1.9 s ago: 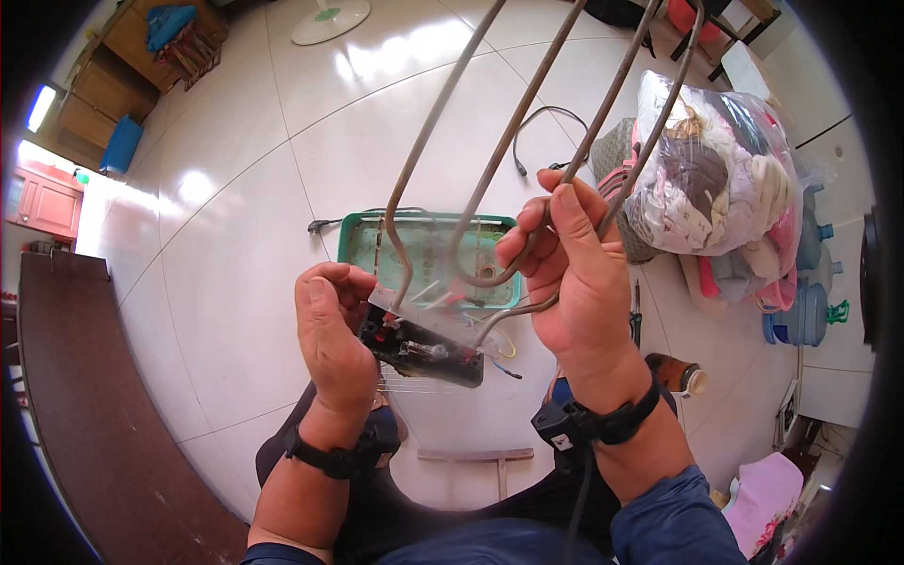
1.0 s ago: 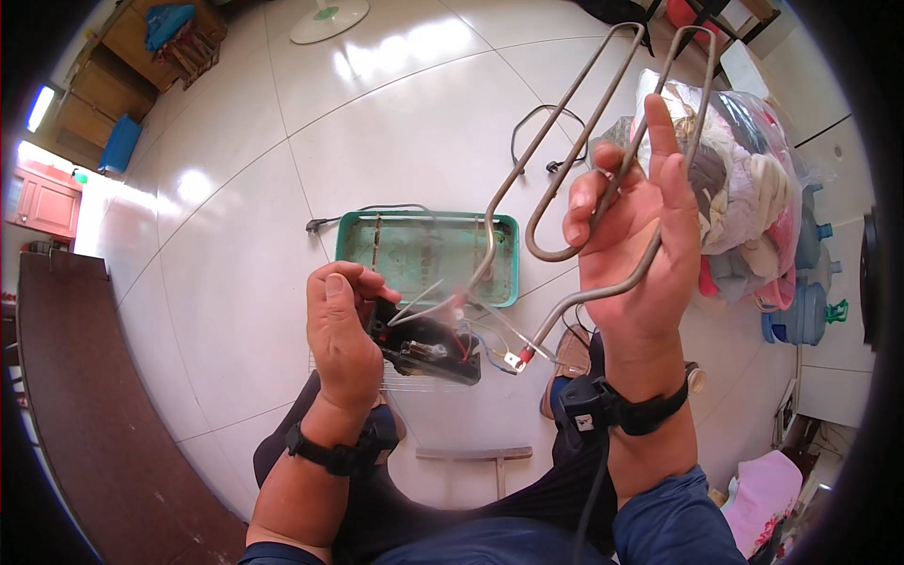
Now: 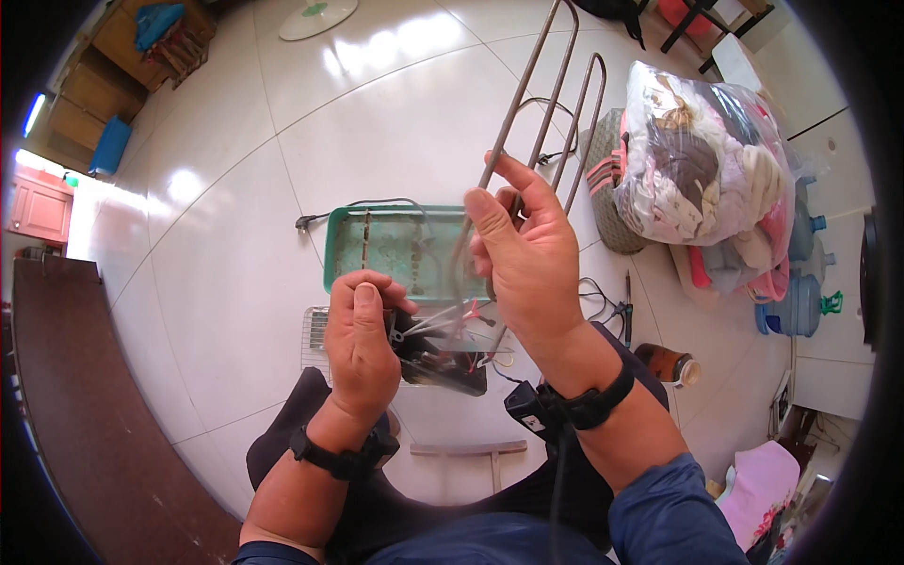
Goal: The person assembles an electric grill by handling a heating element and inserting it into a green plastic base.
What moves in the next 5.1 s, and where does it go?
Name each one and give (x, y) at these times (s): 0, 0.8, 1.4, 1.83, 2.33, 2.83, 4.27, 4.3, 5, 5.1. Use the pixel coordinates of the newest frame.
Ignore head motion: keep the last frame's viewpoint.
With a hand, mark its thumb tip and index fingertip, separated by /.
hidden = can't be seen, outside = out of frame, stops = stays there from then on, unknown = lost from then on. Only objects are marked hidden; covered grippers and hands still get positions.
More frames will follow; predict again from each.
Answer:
looped metal heating element: (538, 162) (511, 189) (490, 174) (431, 149) (357, 145) (341, 143) (345, 142) (350, 143) (443, 165) (445, 164)
black control box with wires and power cord: (438, 357) (443, 369) (439, 373) (430, 358) (411, 324) (405, 319) (398, 332) (398, 335) (426, 374) (425, 374)
left hand: (358, 284)/(387, 280) (432, 315)/(427, 308) (420, 311)/(424, 310) (379, 282)/(389, 278) (340, 267)/(352, 260) (332, 265)/(342, 257) (320, 266)/(333, 256) (325, 268)/(338, 260) (375, 294)/(390, 287) (373, 293)/(390, 287)
right hand: (469, 193)/(485, 164) (437, 205)/(458, 183) (428, 220)/(447, 172) (474, 232)/(476, 197) (437, 309)/(461, 302) (425, 292)/(440, 285) (459, 264)/(466, 254) (470, 244)/(474, 237) (491, 194)/(463, 188) (482, 207)/(457, 195)

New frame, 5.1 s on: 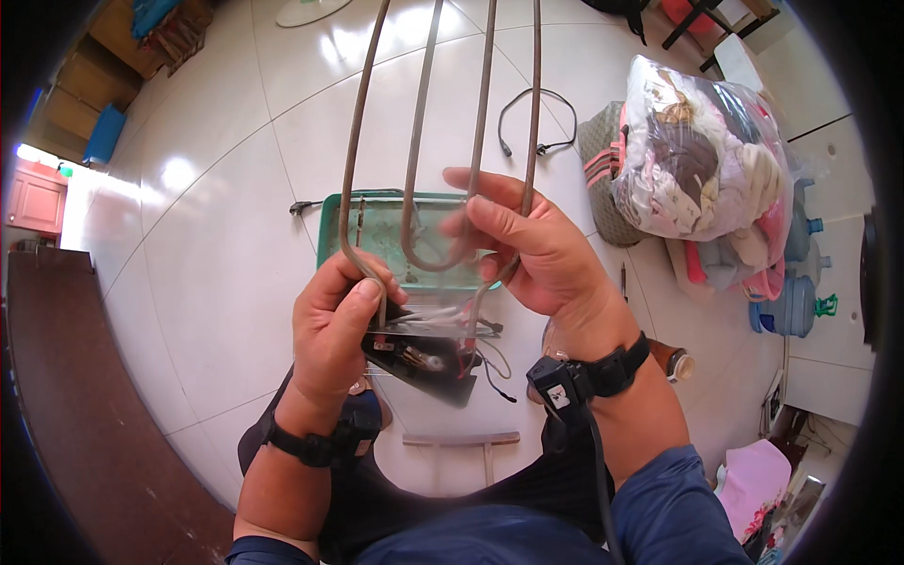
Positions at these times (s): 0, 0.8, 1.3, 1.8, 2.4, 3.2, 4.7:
looped metal heating element: (445, 148) (466, 166) (473, 172) (468, 176) (469, 178) (481, 157) (474, 172)
black control box with wires and power cord: (421, 363) (382, 324) (387, 317) (387, 314) (389, 316) (388, 319) (396, 329)
left hand: (368, 279)/(385, 273) (258, 248)/(315, 222) (266, 239)/(317, 225) (276, 231)/(322, 230) (279, 231)/(325, 230) (277, 230)/(323, 230) (286, 232)/(333, 229)
right hand: (482, 192)/(456, 180) (484, 216)/(469, 195) (477, 214)/(465, 200) (469, 217)/(463, 202) (469, 220)/(464, 206) (483, 204)/(475, 189) (478, 207)/(468, 196)

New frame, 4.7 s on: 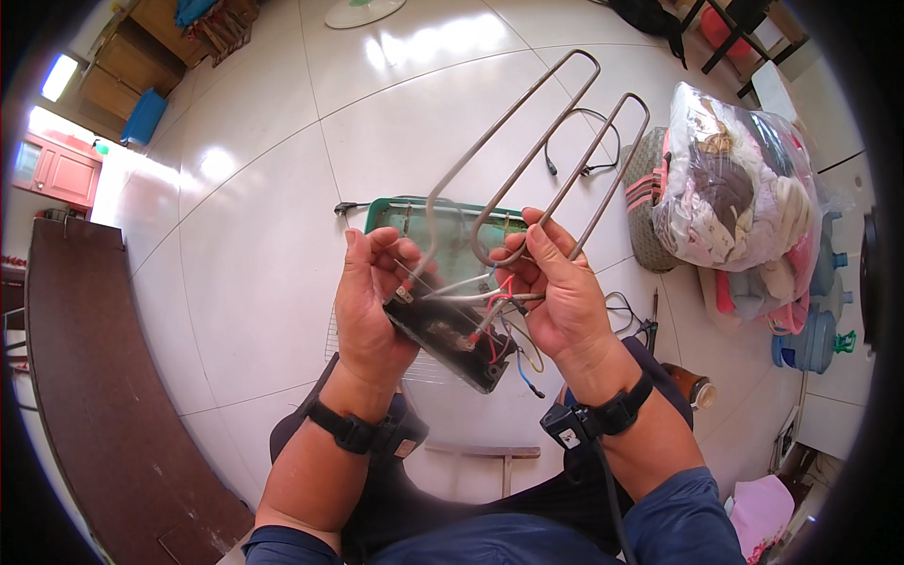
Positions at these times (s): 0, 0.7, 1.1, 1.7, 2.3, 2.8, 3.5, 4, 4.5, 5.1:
looped metal heating element: (533, 191) (537, 184) (539, 183) (561, 169) (571, 164) (587, 161) (584, 161) (591, 158) (611, 146) (617, 147)
black control box with wires and power cord: (446, 336) (431, 321) (432, 321) (429, 316) (431, 317) (432, 319) (431, 316) (433, 323) (449, 349) (454, 359)
left hand: (344, 232)/(393, 233) (327, 226)/(371, 226) (330, 227)/(373, 230) (329, 226)/(372, 229) (332, 227)/(371, 231) (334, 227)/(374, 232) (332, 227)/(372, 232) (348, 227)/(380, 235) (435, 257)/(443, 267) (446, 262)/(453, 276)
right hand: (536, 225)/(525, 213) (543, 224)/(532, 210) (546, 221)/(533, 206) (573, 206)/(562, 187) (585, 200)/(576, 181) (605, 194)/(592, 176) (602, 194)/(589, 177) (608, 190)/(598, 175) (624, 184)/(612, 166) (627, 187)/(616, 168)

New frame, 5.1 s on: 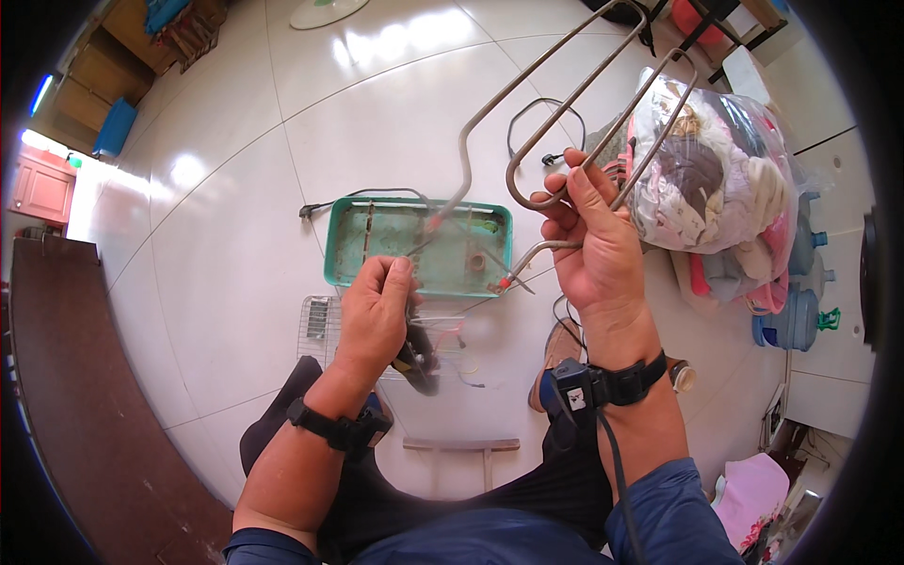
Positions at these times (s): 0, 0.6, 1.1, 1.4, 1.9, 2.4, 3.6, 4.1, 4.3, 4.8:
looped metal heating element: (568, 131) (565, 135) (601, 140) (598, 145) (549, 152) (549, 159) (501, 169) (429, 208) (423, 209) (409, 240)
black control box with wires and power cord: (415, 356) (422, 372) (426, 385) (423, 384) (418, 382) (413, 379) (264, 388) (299, 379) (299, 365) (299, 365)
left hand: (401, 258)/(410, 272) (429, 285)/(430, 297) (476, 323)/(462, 326) (503, 363)/(489, 359) (474, 381)/(467, 371) (449, 392)/(452, 377) (248, 386)/(248, 396) (287, 383)/(273, 389) (268, 376)/(253, 379) (269, 236)/(273, 225)
right hand: (580, 172)/(569, 154) (573, 176)/(562, 159) (602, 183)/(591, 167) (603, 196)/(595, 180) (557, 220)/(554, 209) (561, 227)/(558, 214) (525, 236)/(523, 224) (468, 241)/(466, 234) (460, 242)/(454, 237) (480, 286)/(462, 272)

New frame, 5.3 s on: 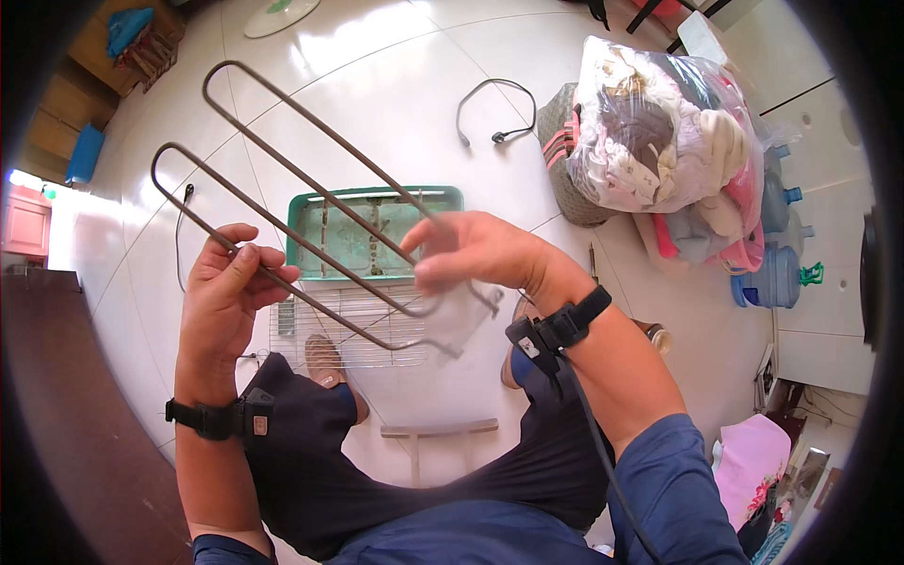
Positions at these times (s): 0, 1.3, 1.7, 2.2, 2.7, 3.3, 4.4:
looped metal heating element: (322, 226) (375, 245) stops
left hand: (247, 240)/(255, 225) (348, 265)/(347, 264) (348, 266)/(346, 267) (351, 268)/(354, 271) (348, 271)/(353, 272) stops
right hand: (421, 264)/(409, 248) (465, 228)/(465, 214) (459, 229)/(458, 213) (473, 235)/(476, 226) (472, 245)/(474, 240) (474, 237)/(472, 242) (475, 240)/(474, 248)

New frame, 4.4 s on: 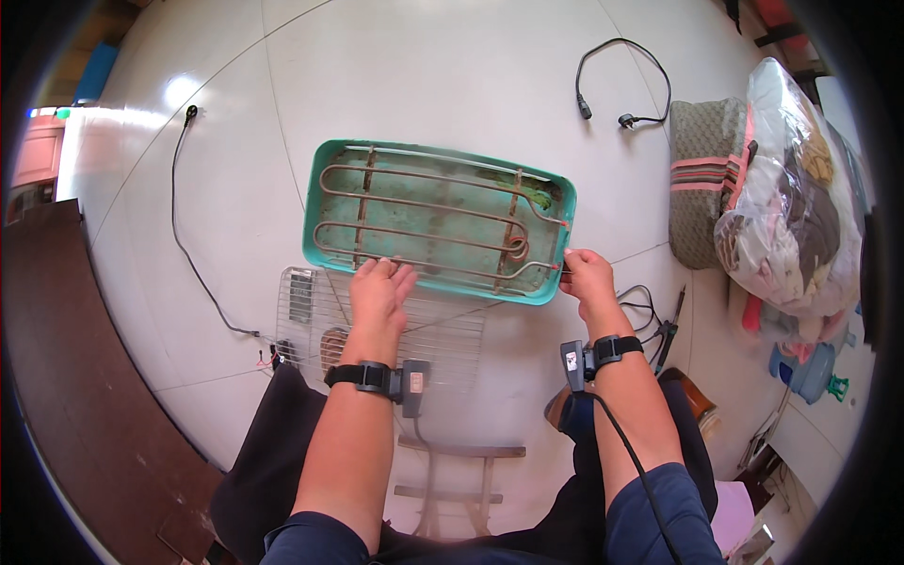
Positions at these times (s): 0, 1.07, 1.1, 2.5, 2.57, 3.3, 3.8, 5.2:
left hand: (386, 256)/(388, 253) (384, 256)/(389, 254) (385, 256)/(389, 254) (392, 259)/(368, 260) (393, 259)/(368, 260) (393, 259)/(369, 258) (390, 256)/(370, 256) (384, 253)/(382, 253)
right hand: (566, 248)/(561, 254) (564, 245)/(560, 253) (563, 244)/(560, 252) (539, 259)/(562, 249) (540, 259)/(562, 249) (543, 257)/(561, 247) (550, 254)/(559, 238) (547, 241)/(558, 228)

